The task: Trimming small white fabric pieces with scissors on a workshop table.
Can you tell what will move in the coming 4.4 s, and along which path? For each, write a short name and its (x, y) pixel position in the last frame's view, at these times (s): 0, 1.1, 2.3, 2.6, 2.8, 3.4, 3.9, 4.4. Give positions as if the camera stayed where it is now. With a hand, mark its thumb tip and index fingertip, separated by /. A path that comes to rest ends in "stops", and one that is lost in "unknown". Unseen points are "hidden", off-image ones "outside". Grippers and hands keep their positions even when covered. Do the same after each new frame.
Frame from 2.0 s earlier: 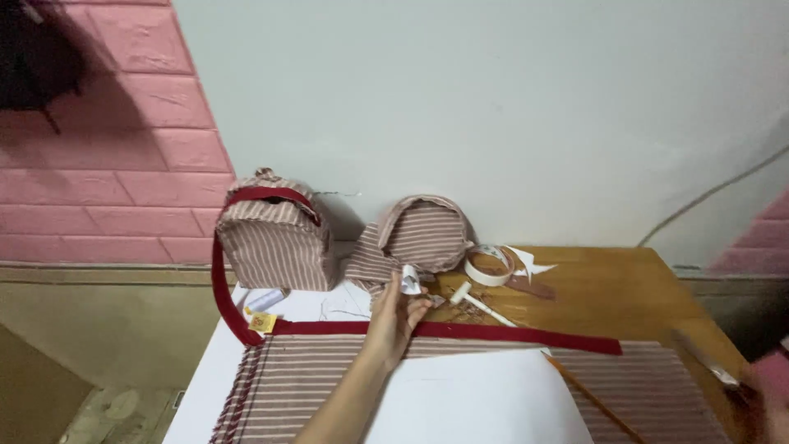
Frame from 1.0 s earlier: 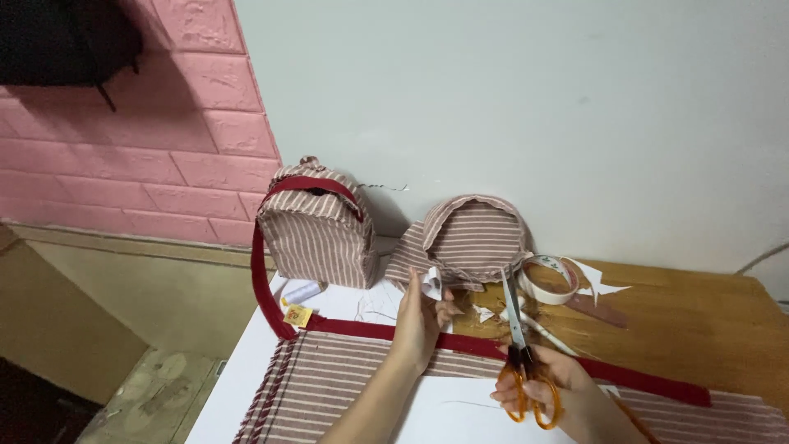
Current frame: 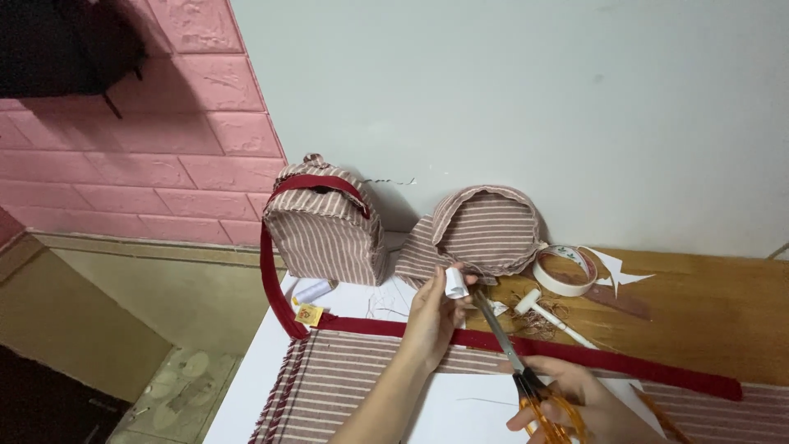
small white fabric piece: (455, 284) (451, 280) (465, 289) (467, 289) stops
left hand: (442, 269)/(466, 263) (438, 271)/(453, 276) (455, 276)/(466, 278) (457, 277)/(468, 281) (456, 275)/(468, 281) (457, 277)/(464, 298) (459, 279)/(470, 277) (461, 280)/(470, 275)
right hand: (539, 398)/(507, 370) (550, 390)/(511, 353) (540, 384)/(518, 362) (540, 381)/(516, 368) (540, 382)/(516, 360) (536, 384)/(519, 348) stops

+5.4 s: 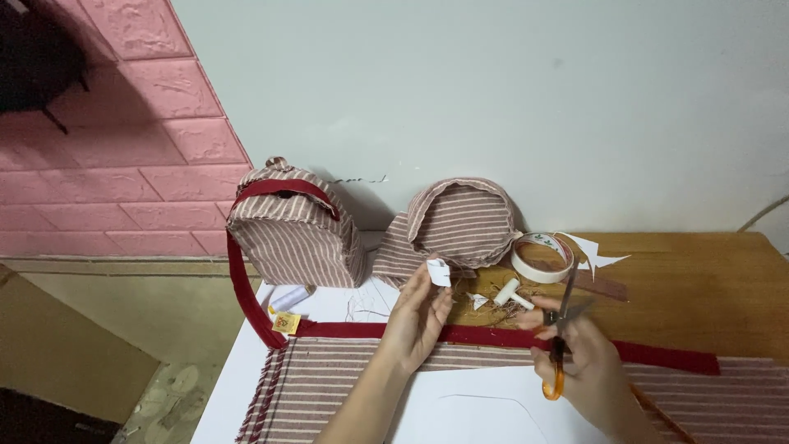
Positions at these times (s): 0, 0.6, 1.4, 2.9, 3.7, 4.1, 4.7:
orange-handled scissors: (560, 335) (524, 316) (499, 359) (508, 353) stops
left hand: (428, 281)/(432, 259) (432, 282)/(430, 257) (430, 284)/(433, 264) (441, 278)/(436, 265) stops
right hand: (530, 358)/(533, 307) (523, 358)/(534, 298) (512, 378)/(491, 360) (512, 375)/(499, 347) (513, 368)/(500, 334) stops

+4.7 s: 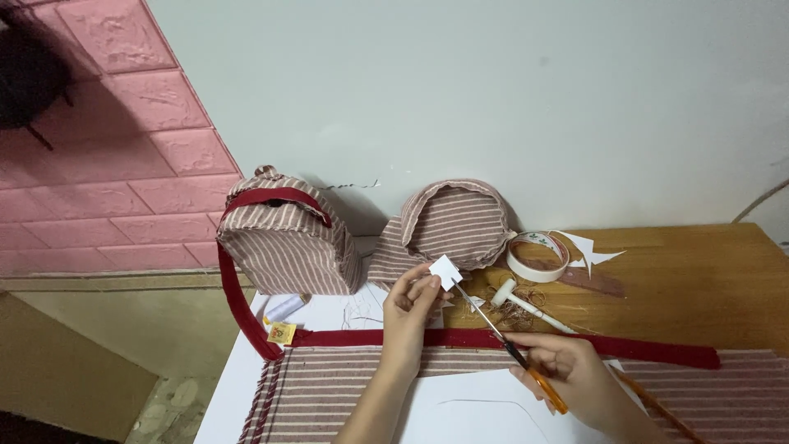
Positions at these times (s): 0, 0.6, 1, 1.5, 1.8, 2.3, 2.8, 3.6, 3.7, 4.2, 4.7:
orange-handled scissors: (512, 350) (515, 351) (517, 350) (514, 351) (514, 351) (518, 355) (537, 319) (549, 318) (556, 318) (550, 317) (557, 317)
small white fabric piece: (445, 273) (445, 274) (446, 274) (448, 275) (447, 275) (434, 272) (461, 287) (503, 326) (507, 325) (506, 327) (510, 333)
left hand: (437, 283)/(432, 265) (436, 283)/(433, 264) (438, 283)/(435, 266) (438, 284)/(436, 266) (435, 281)/(436, 265) (430, 281)/(429, 264) (449, 287)/(456, 273) (498, 324)/(504, 315) (502, 326)/(505, 314) (504, 336)/(503, 309) (505, 345)/(502, 312)
right hand: (513, 374)/(501, 335) (514, 374)/(503, 336) (515, 372)/(504, 336) (514, 374)/(502, 332) (512, 375)/(502, 331) (519, 377)/(505, 337) (511, 369)/(516, 325) (517, 344)/(532, 313) (518, 344)/(534, 315) (516, 347)/(528, 318) (517, 352)/(534, 319)

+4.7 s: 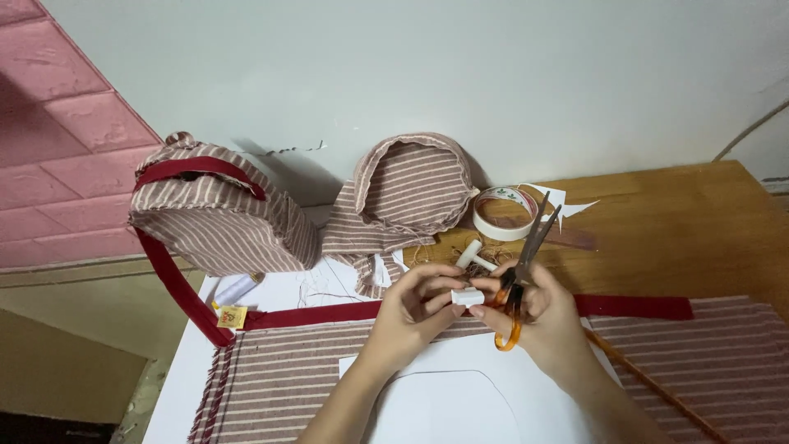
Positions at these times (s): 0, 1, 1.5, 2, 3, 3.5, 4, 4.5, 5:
orange-handled scissors: (518, 276) (512, 291) (522, 282) (519, 283) (518, 296) (518, 290) (516, 291) (521, 282) (520, 283)
left hand: (461, 310)/(457, 276) (455, 289)/(462, 276) (465, 304)/(465, 280) (445, 282)/(457, 281) (458, 298)/(462, 276) (462, 302)/(470, 283) (468, 310)/(476, 284) (463, 303)/(467, 283) (462, 308)/(466, 279)

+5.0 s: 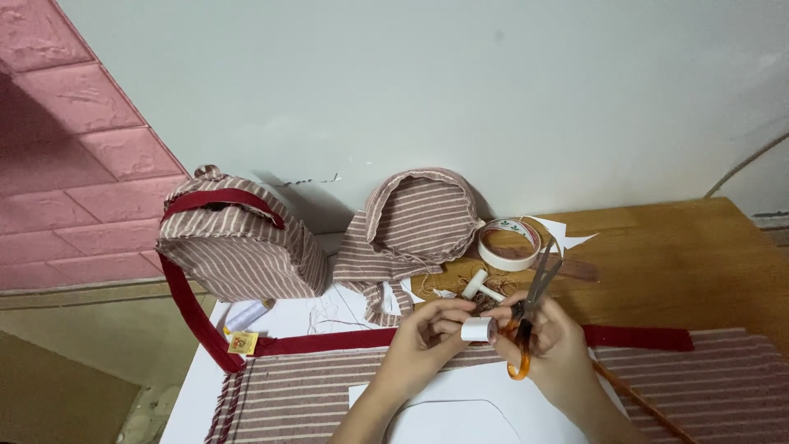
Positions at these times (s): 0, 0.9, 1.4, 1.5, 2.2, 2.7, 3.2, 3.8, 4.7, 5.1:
orange-handled scissors: (526, 313) (529, 310) (540, 300) (538, 307) (520, 331) (514, 334) (526, 315) (533, 313) (546, 305) (541, 306)
small white fabric piece: (478, 329) (486, 331) (477, 320) (476, 324) (485, 326) (477, 321) (469, 315) (472, 316) (480, 316) (479, 311)
right hand: (490, 344)/(501, 309) (495, 343)/(504, 309) (497, 335)/(507, 304) (491, 345)/(506, 306) (487, 349)/(502, 315) (484, 351)/(502, 314) (485, 342)/(506, 309) (492, 333)/(509, 306) (502, 323)/(518, 301) (498, 326)/(513, 301)

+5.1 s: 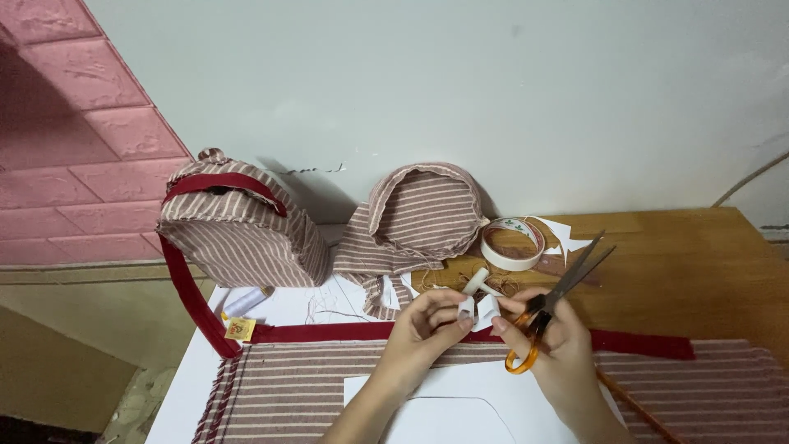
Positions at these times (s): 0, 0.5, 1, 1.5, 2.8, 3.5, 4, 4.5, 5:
orange-handled scissors: (542, 308) (535, 312) (525, 318) (514, 334) (515, 350) (510, 354) (553, 307) (481, 355) (464, 357)
small white fabric piece: (480, 311) (478, 319) (472, 315) (467, 317) (479, 323) (478, 331) (419, 281) (388, 294) (393, 287)
left hand: (470, 326)/(465, 302) (481, 339)/(474, 311) (473, 329)/(466, 304) (468, 322)/(463, 301) (476, 330)/(471, 303) (471, 332)/(466, 305) (419, 289)/(409, 273) (386, 292)/(380, 279) (383, 290)/(382, 278)
right hand: (498, 326)/(514, 302) (491, 335)/(505, 309) (484, 345)/(492, 315) (477, 351)/(489, 318) (480, 352)/(502, 333) (478, 357)/(498, 329) (506, 327)/(524, 286) (489, 348)/(443, 331) (469, 369)/(432, 367)

